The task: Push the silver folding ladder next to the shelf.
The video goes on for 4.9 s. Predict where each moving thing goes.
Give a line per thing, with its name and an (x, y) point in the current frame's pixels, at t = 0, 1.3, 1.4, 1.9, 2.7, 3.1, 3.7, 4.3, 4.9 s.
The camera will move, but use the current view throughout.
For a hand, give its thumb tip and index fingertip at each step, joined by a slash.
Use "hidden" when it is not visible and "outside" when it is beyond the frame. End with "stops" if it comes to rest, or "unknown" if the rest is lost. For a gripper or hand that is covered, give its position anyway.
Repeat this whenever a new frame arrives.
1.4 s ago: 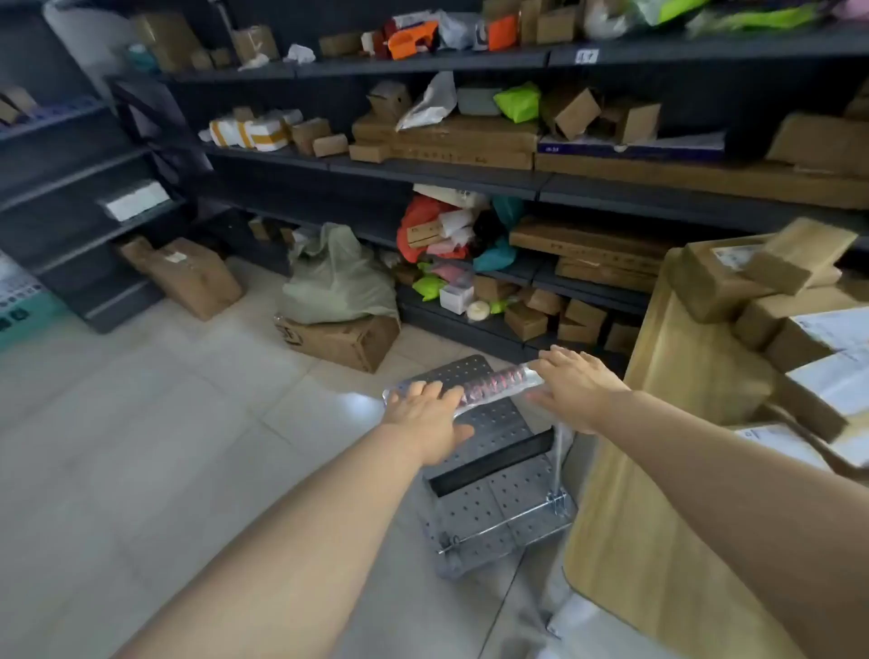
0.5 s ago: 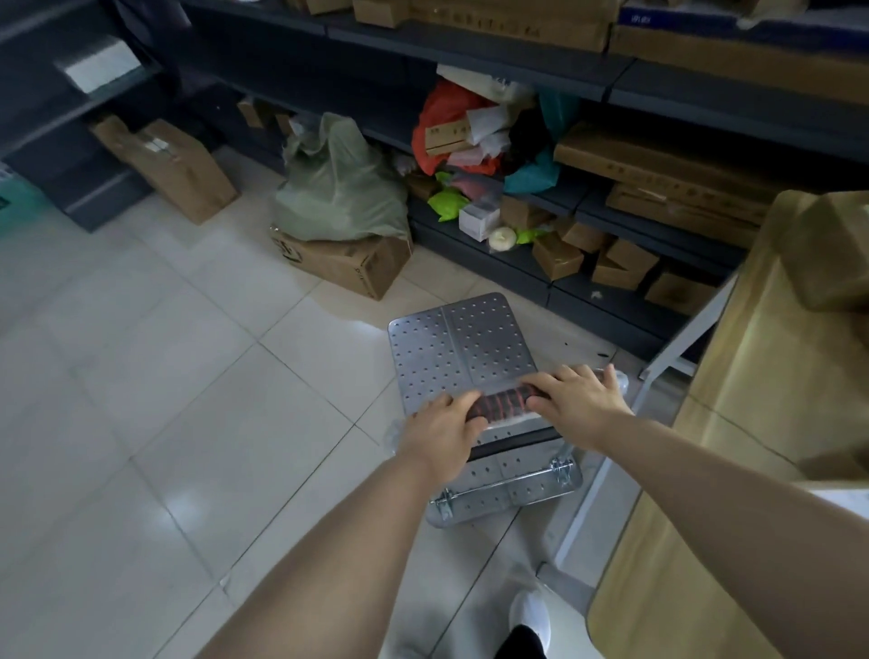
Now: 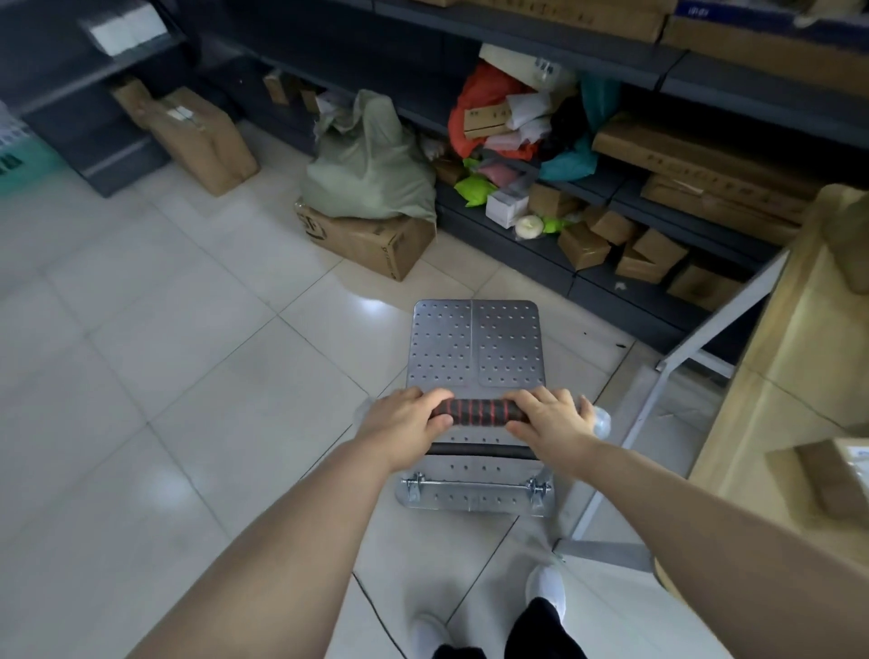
silver folding platform cart: (477, 405) (388, 473) (388, 467) (350, 394) (321, 266) (299, 237) (225, 189) (176, 152) (120, 130)
left hand: (447, 410)/(452, 397) (350, 505)/(347, 471) (352, 492)/(348, 460) (323, 403)/(323, 383) (295, 274)/(290, 261) (279, 237)/(272, 229) (213, 183)/(209, 178) (148, 148)/(143, 145) (106, 121)/(99, 117)
right hand: (506, 414)/(499, 393) (404, 465)/(387, 448) (403, 454)/(387, 437) (370, 370)/(355, 358) (329, 244)/(323, 240) (312, 209)/(297, 208) (241, 159)/(231, 157) (177, 131)/(167, 130) (125, 101)/(117, 101)

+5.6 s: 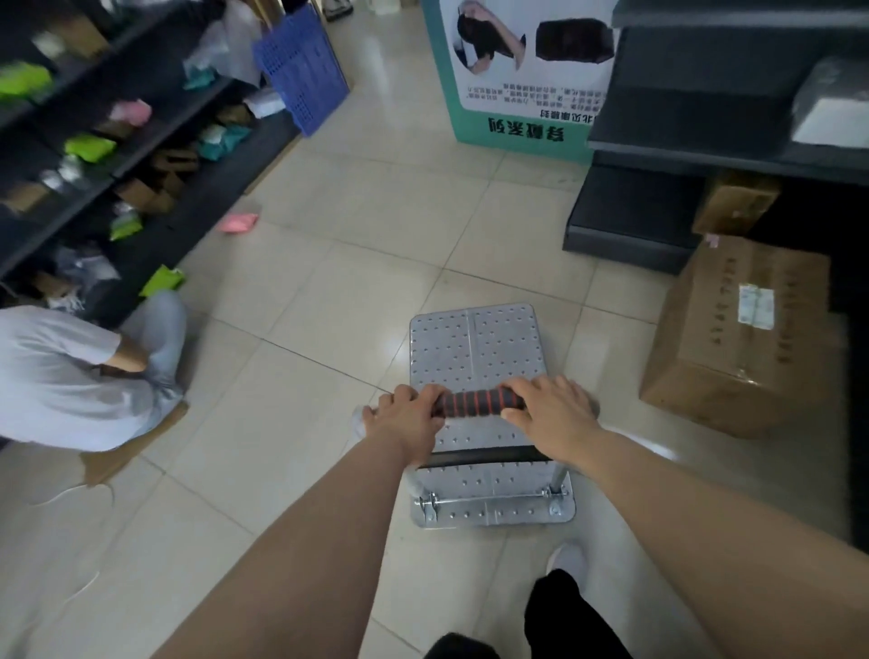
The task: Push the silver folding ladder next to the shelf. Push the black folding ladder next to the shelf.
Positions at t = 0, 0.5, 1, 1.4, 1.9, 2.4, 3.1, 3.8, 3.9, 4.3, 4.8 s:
silver folding platform cart: (481, 406) (441, 265) (398, 163) (419, 106) (423, 38) outside outside (430, 11) (430, 11) hidden hidden
left hand: (437, 414)/(442, 393) (423, 301)/(431, 288) (394, 210)/(402, 198) (399, 154)/(406, 146) (431, 99)/(437, 93) (436, 68)/(442, 64) (440, 58)/(449, 41) (539, 157)/(568, 157) (538, 200)/(570, 204) (473, 440)/(516, 473) outside
right hand: (503, 407)/(501, 386) (479, 296)/(478, 280) (438, 209)/(443, 200) (440, 152)/(442, 145) (470, 101)/(471, 93) (473, 71)/(474, 63) (466, 62)/(479, 37) (532, 201)/(567, 210) (522, 250)/(561, 263) (412, 484)/(433, 541) outside

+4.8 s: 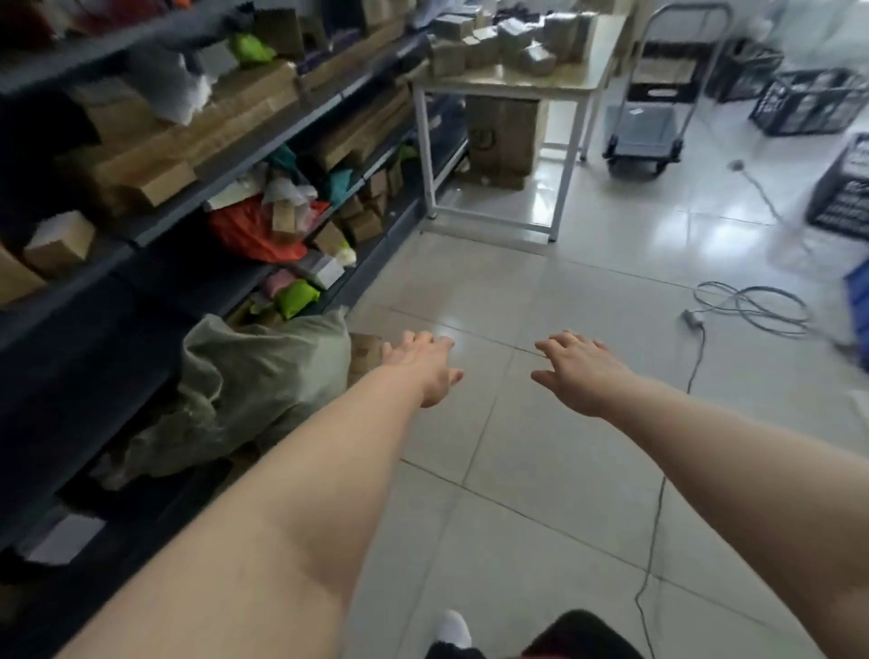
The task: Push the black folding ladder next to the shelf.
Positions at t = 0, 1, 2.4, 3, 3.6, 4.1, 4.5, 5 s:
black folding platform cart: (652, 116) (652, 116) (652, 116) (652, 116) (653, 109) (654, 118) (666, 129) (683, 139)
left hand: (460, 367)/(448, 343) (673, 135)/(668, 124) (719, 16)/(713, 13) outside (699, 3)/(691, 2) (701, 9)/(694, 14) (727, 17)/(717, 22) (761, 27)/(749, 33)
right hand: (531, 369)/(538, 343) (708, 147)/(717, 142) (753, 18)/(757, 21) outside (723, 2)/outside (725, 8)/(722, 11) (754, 15)/(747, 19) (788, 23)/(775, 22)

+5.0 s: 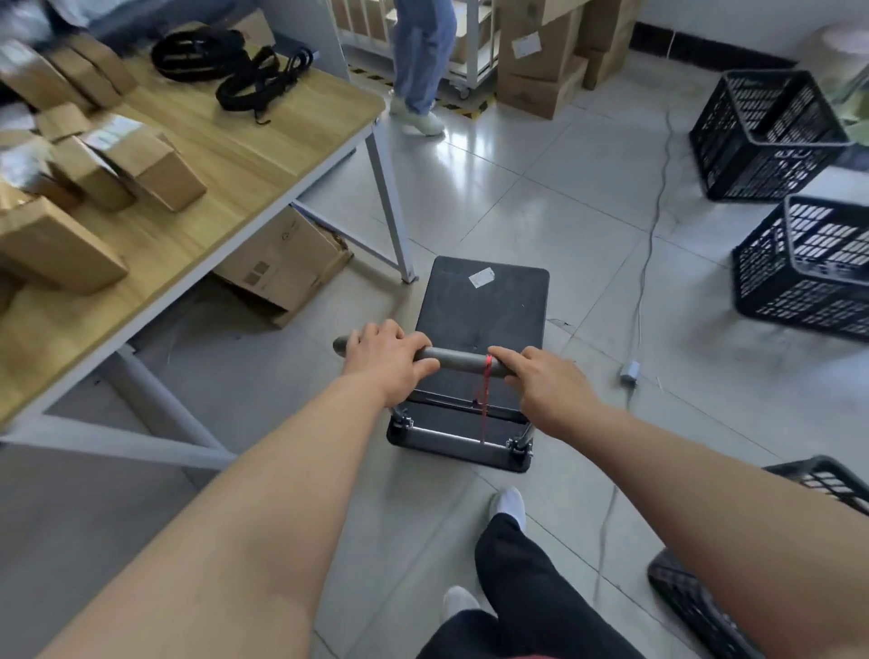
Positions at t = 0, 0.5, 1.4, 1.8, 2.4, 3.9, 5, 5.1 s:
black folding platform cart: (472, 361) (448, 422) (431, 519) (404, 566) (363, 617) (215, 607) outside outside
left hand: (436, 357)/(426, 347) (420, 491)/(405, 477) outside outside outside outside outside outside
right hand: (509, 370)/(489, 345) (504, 491)/(480, 474) outside outside outside outside outside outside

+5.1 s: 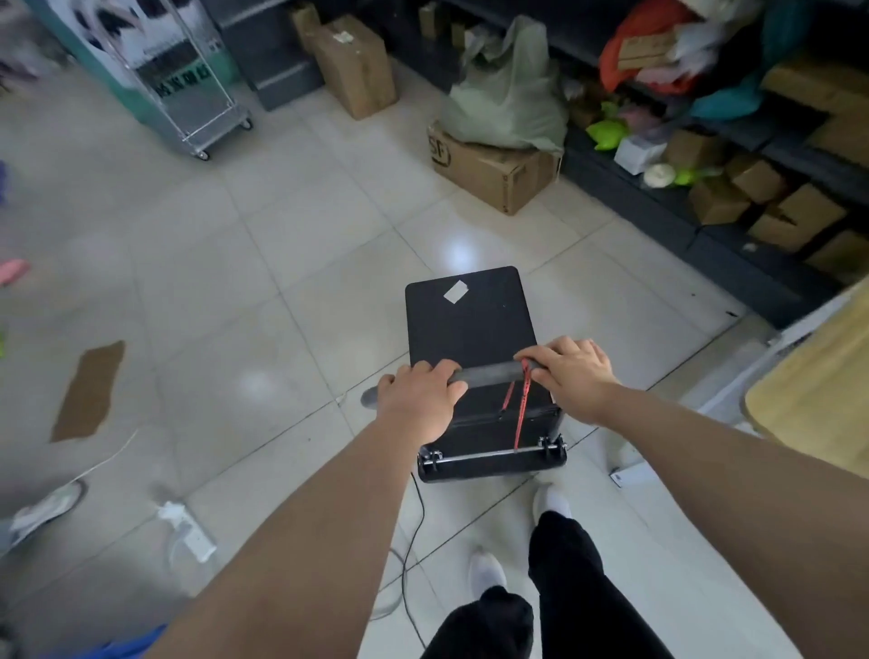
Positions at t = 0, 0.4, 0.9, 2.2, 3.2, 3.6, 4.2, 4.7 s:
black folding platform cart: (478, 371) (451, 341) (418, 306) (337, 228) (250, 202) (226, 197) (182, 186) (156, 174)
left hand: (451, 378)/(450, 371) (426, 305)/(423, 307) (376, 234)/(374, 240) (278, 100)/(279, 111) (170, 68)/(173, 78) (140, 62)/(143, 73) (79, 57)/(84, 67) (53, 46)/(58, 54)
right hand: (530, 359)/(515, 354) (488, 278)/(476, 279) (428, 212)/(419, 212) (313, 85)/(307, 91) (196, 53)/(193, 60) (164, 48)/(161, 55) (104, 44)/(102, 50) (76, 34)/(75, 41)

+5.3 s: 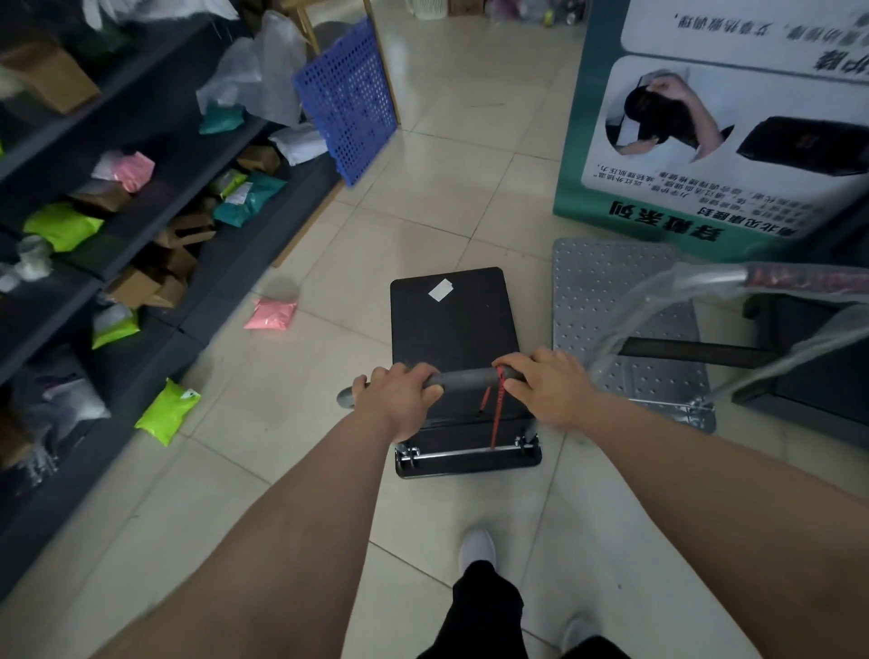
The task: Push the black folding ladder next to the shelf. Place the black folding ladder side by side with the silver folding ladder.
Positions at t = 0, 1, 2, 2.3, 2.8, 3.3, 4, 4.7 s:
silver folding platform cart: (638, 333) (638, 333) (650, 328) (649, 332) (654, 338) (698, 347) (704, 341) (708, 325)
black folding platform cart: (458, 372) (455, 337) stops
left hand: (433, 379)/(432, 373) (574, 294)/(566, 275) (776, 287)/(762, 274) (783, 302)/(767, 291) (784, 319)/(776, 303) (846, 314)/(841, 301) (854, 262)/(856, 253) (833, 233)/(850, 229)
right hand: (506, 377)/(498, 360) (616, 303)/(622, 271) outside/(867, 288) outside outside outside outside outside

